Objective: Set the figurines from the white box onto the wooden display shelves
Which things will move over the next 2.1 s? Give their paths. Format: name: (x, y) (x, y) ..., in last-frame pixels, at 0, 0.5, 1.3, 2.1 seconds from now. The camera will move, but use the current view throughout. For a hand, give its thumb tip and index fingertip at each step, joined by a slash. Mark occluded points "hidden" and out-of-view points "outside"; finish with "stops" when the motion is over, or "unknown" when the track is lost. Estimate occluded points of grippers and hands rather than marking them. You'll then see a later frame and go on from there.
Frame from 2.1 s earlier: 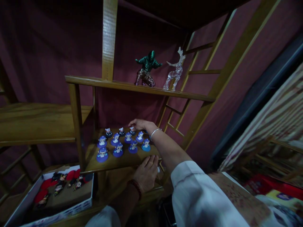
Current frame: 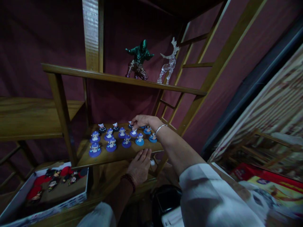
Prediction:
left hand: (148, 167)/(151, 156) (148, 167)/(150, 157) (148, 167)/(150, 157) (150, 180)/(148, 165)
right hand: (134, 130)/(131, 126) (135, 133)/(131, 130) (137, 133)/(131, 127) (141, 143)/(135, 137)

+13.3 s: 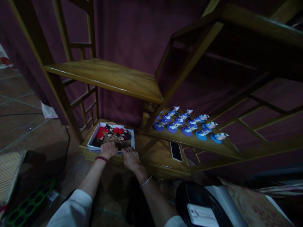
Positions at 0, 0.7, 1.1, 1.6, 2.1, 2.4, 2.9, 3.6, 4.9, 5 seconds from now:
left hand: (116, 147)/(114, 148) (106, 141)/(106, 141) (107, 140)/(110, 136) (107, 138)/(108, 136) (107, 138)/(107, 136) (107, 138)/(108, 136) (112, 138)/(113, 135) (112, 138)/(114, 135) unknown
right hand: (125, 154)/(122, 155) (122, 145)/(121, 142) (116, 145)/(114, 143) (112, 134)/(108, 130) unknown

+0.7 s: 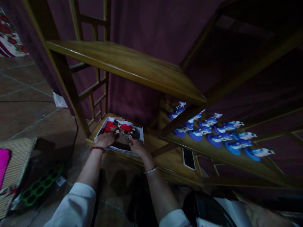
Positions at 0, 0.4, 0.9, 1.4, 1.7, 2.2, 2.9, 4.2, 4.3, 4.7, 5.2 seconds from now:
left hand: (113, 138)/(113, 137) (115, 137)/(118, 132) (115, 135)/(115, 132) (115, 134)/(115, 132) (115, 134)/(115, 132) (120, 135)/(121, 132) (120, 135)/(123, 132) unknown
right hand: (130, 144)/(128, 140) (124, 143)/(121, 140) (120, 130)/(116, 126) unknown

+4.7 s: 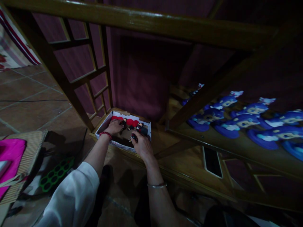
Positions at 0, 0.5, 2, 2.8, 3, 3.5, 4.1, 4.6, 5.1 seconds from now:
red heart-shaped base: hidden hidden hidden (116, 119) (116, 121) (124, 132) (125, 134) (126, 135) (128, 136)
left hand: (123, 126)/(123, 122) (123, 123)/(127, 122) (124, 126)/(127, 122) (120, 121)/(121, 122) (118, 122)/(119, 121) (122, 132)/(125, 127) (125, 137)/(128, 135) (123, 136)/(128, 134) (125, 134)/(130, 133)

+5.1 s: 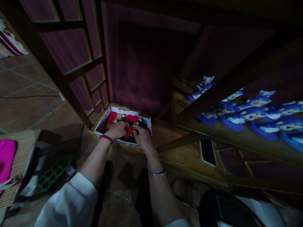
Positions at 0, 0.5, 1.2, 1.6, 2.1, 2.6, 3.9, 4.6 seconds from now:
small black-haired doll figurine: (134, 131) (137, 129) (137, 126) (132, 131) (129, 131) (130, 132) (139, 124) (139, 124)
red heart-shaped base: (128, 132) (131, 128) (131, 124) (125, 123) (121, 123) (124, 123) (130, 125) (132, 125)
left hand: (126, 130)/(130, 129) (126, 129)/(133, 124) (129, 124)/(130, 120) (123, 122)/(123, 119) (120, 121)/(120, 117) (124, 121)/(124, 117) (129, 124)/(130, 119) (133, 124)/(132, 120)
right hand: (134, 131)/(131, 126) (136, 128)/(133, 124) (136, 126)/(134, 121) (134, 127)/(131, 122) (130, 132)/(127, 130) (130, 133)/(127, 131) (141, 123)/(141, 117) (139, 124)/(140, 119)

